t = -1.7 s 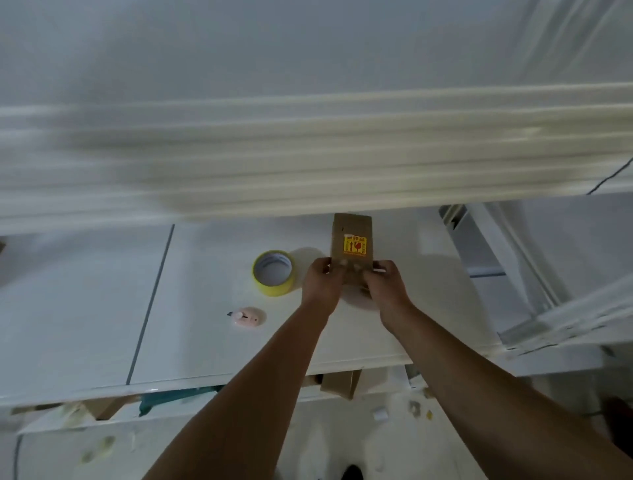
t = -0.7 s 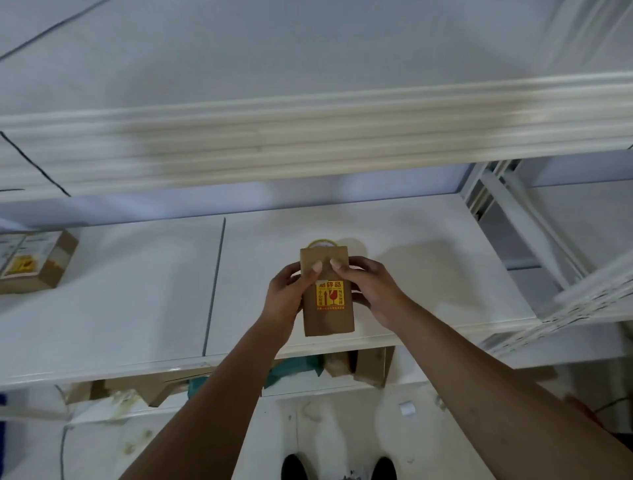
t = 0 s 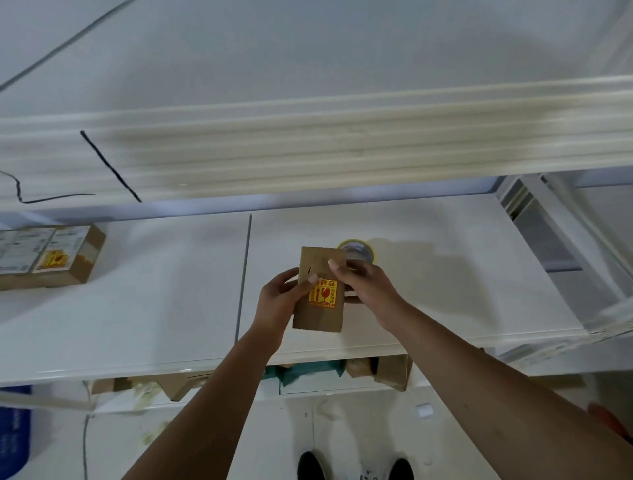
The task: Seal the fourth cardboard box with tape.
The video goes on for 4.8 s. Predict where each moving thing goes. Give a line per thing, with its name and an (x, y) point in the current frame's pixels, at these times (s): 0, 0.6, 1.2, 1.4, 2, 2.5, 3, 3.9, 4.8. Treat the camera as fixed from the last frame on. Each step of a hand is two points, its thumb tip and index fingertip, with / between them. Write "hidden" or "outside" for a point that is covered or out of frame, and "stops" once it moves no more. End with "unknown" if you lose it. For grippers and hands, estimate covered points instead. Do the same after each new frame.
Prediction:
small cardboard box with yellow fragile stickers: (320, 289) (289, 281) stops
yellow tape roll: (356, 254) (353, 258) (357, 245) (359, 246) (327, 260) (332, 257) (327, 260) (330, 269) (330, 269)
left hand: (314, 276)/(304, 267) (277, 266)/(269, 272) (332, 264)/(335, 211) (333, 256)/(344, 218) (297, 248)/(303, 248) (273, 254)/(281, 253) (264, 253)/(266, 259) (263, 259)/(263, 266) (260, 268)/(262, 267)
right hand: (331, 261)/(331, 265) (352, 280)/(345, 271) (355, 264)/(354, 260) (360, 266)/(359, 261) (334, 277)/(336, 260) (317, 256)/(340, 264) (295, 247)/(326, 253) (295, 254)/(322, 254) (296, 255)/(321, 251)

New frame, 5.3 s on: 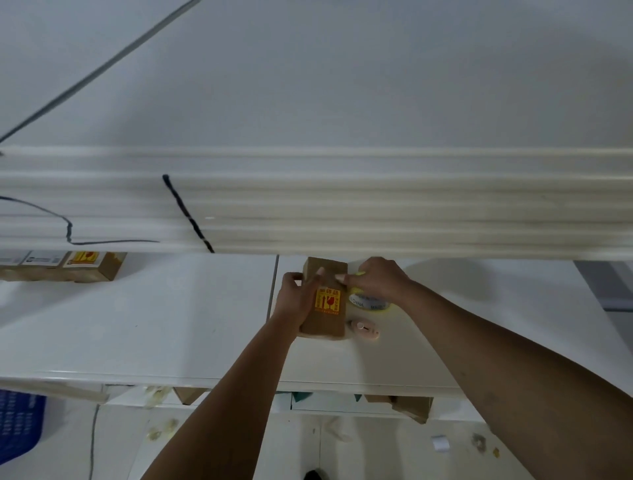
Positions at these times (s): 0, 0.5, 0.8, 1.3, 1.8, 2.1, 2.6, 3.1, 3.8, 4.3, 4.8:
small cardboard box with yellow fragile stickers: (324, 298) (321, 285) (330, 295) (329, 298) (321, 287) (324, 291) stops
yellow tape roll: (369, 294) (401, 295) (418, 312) (413, 301) (388, 275) (381, 287) (370, 270) stops
small pink box cutter: (364, 328) (364, 328) (364, 328) (364, 328) (364, 328) (364, 328) (359, 325) (355, 275) (351, 280) (348, 276) (348, 286)
left hand: (321, 266)/(305, 276) (315, 256)/(318, 271) (327, 266)/(326, 274) (334, 277)/(325, 277) (323, 261)/(315, 269) (318, 262)/(300, 263) stops
right hand: (335, 273)/(363, 285) (379, 259)/(393, 278) (373, 271)/(406, 280) (371, 277)/(403, 288) (371, 285)/(370, 271) (366, 309)/(374, 294) (355, 318)/(367, 303) (357, 274)/(355, 275) (348, 280)/(353, 281) (345, 276)/(350, 280) (345, 289)/(349, 287)

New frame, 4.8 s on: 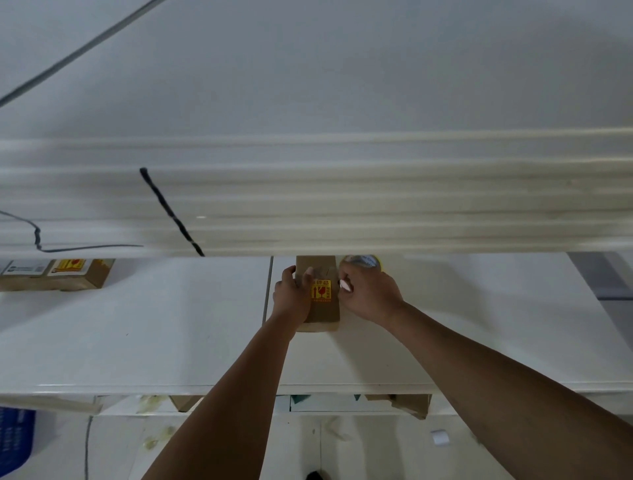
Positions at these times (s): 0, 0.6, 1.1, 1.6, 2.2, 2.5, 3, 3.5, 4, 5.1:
small cardboard box with yellow fragile stickers: (318, 293) (315, 294) (311, 294) (343, 281) (353, 288) (352, 294) (323, 297) (332, 302) stops
yellow tape roll: (363, 265) (363, 265) (379, 267) (393, 267) (393, 267) (393, 267) (385, 270) (388, 267) (396, 257) (385, 271)
small pink box cutter: (345, 285) (363, 315) (373, 321) stops
left hand: (310, 265)/(297, 267) (306, 268)/(298, 268) (298, 271)/(299, 272) (319, 256)/(319, 251) (337, 261)/(328, 255) (326, 267)/(328, 263) (299, 271)/(301, 271) (334, 266)/(328, 240) (376, 258)/(376, 242) (331, 267)/(340, 266)
right hand: (342, 289)/(346, 286) (363, 304)/(366, 283) (377, 282)/(371, 274) (363, 248)/(351, 258) (361, 251)/(362, 260) (359, 262)/(366, 270) (395, 296)/(388, 267) (389, 289)/(386, 287) (393, 279)/(393, 276) (369, 264)/(401, 277)

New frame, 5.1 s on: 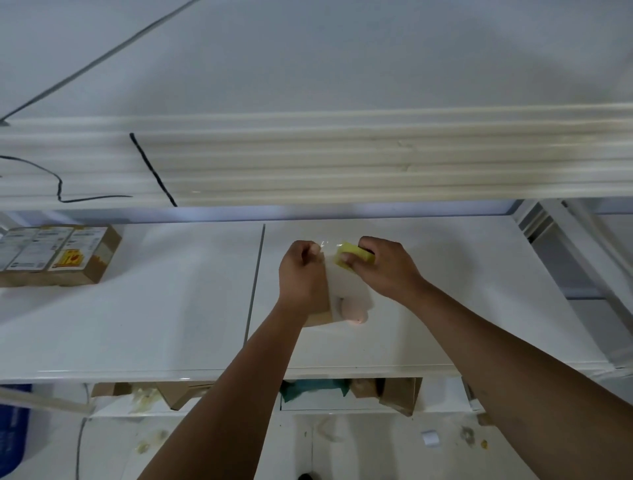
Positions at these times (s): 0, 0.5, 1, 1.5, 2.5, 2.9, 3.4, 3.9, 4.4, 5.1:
small cardboard box with yellow fragile stickers: (318, 300) (318, 300) (318, 300) (318, 300) (309, 279) (317, 270) (318, 272) (319, 271) (317, 271) (329, 265)
yellow tape roll: (355, 257) (354, 269) (352, 274) (351, 279) (357, 268) (363, 268) (358, 262) (370, 263) (366, 259) (374, 260)
left hand: (309, 257)/(318, 256) (275, 263)/(286, 261) (271, 275)/(280, 279) (283, 279)/(290, 281) (293, 246)/(306, 273) (293, 247)/(324, 262) (337, 253)/(327, 260) (311, 245)/(328, 251) (312, 247)/(317, 256) (307, 244)/(333, 263)
right hand: (342, 253)/(371, 264) (341, 273)/(359, 272) (317, 260)/(345, 261) (316, 264)/(342, 267) (350, 255)/(382, 267) (340, 252)/(375, 264) (336, 253)/(368, 263) (346, 249)/(388, 256) (354, 239)/(380, 259) (347, 240)/(386, 248)

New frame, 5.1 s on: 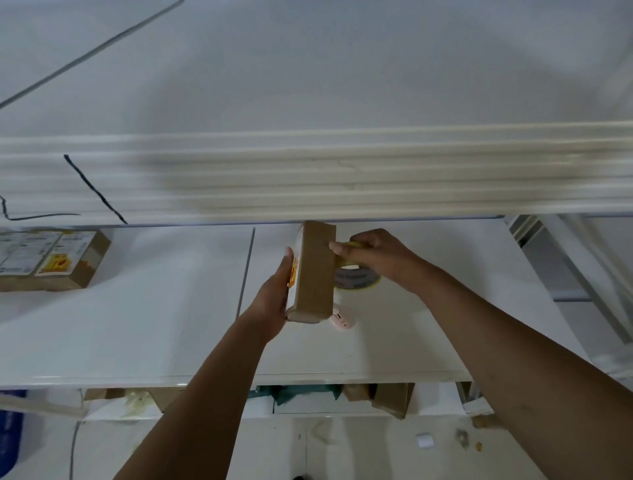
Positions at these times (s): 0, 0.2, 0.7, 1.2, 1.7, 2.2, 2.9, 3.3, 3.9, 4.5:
small cardboard box with yellow fragile stickers: (312, 272) (310, 272) (311, 274) (306, 285) (306, 279) (309, 281) (302, 280) (308, 288) stops
yellow tape roll: (356, 267) (350, 264) (362, 270) (357, 277) (358, 274) (346, 264) (360, 269) (362, 273) (342, 261) (342, 261)
small pink box cutter: (340, 318) (340, 318) (340, 318) (340, 318) (340, 318) (340, 318) (340, 318) (340, 318) (337, 304) (340, 276)
left hand: (291, 251)/(317, 269) (311, 240)/(314, 261) (308, 258)/(310, 264) (311, 256)/(312, 269) (296, 255)/(318, 265) (317, 259)/(316, 266) (326, 263)/(281, 262) (320, 267)/(283, 257) (320, 271)/(284, 252) (322, 269)/(289, 254)
right hand: (329, 246)/(369, 254) (323, 247)/(360, 259) (338, 256)/(377, 264) (342, 272)/(366, 282) (336, 261)/(373, 268) (329, 257)/(364, 265) (338, 282)/(353, 272) (351, 292)/(366, 280) (332, 306)/(343, 301) (333, 276)/(345, 276)

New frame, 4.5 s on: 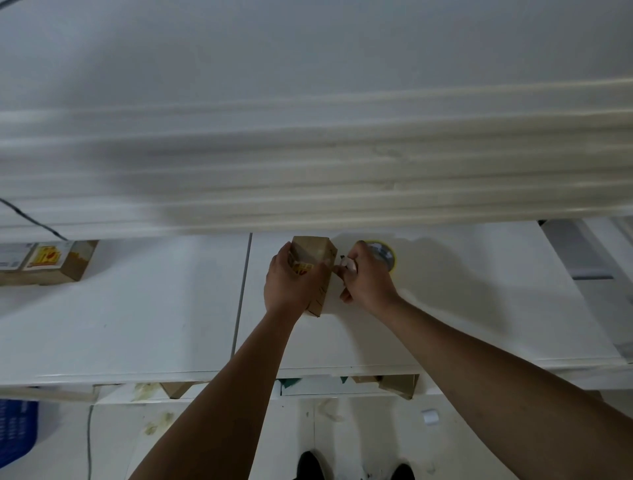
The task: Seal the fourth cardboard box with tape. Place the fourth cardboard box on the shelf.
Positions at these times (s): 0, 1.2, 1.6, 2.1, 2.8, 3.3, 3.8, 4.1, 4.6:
small cardboard box with yellow fragile stickers: (314, 274) (303, 274) (308, 278) (320, 270) (322, 277) (317, 288) (306, 287) (251, 294) (113, 287)
small pink box cutter: (347, 264) (358, 302) (361, 309) hidden hidden hidden hidden (356, 314) (356, 314)
left hand: (329, 258)/(292, 241) (312, 257)/(294, 259) (323, 260)/(293, 254) (327, 252)/(294, 237) (311, 245)/(307, 240) (294, 255)/(309, 264) (281, 283)/(300, 272) (204, 301)/(211, 283) (76, 300)/(89, 283)
right hand: (340, 265)/(353, 264) (355, 307)/(357, 294) (359, 303)/(372, 294) (346, 248)/(314, 255) (321, 244)/(319, 246) (327, 257)/(320, 265) (329, 272)/(311, 270) (258, 282)/(254, 272) (123, 299)/(134, 265)

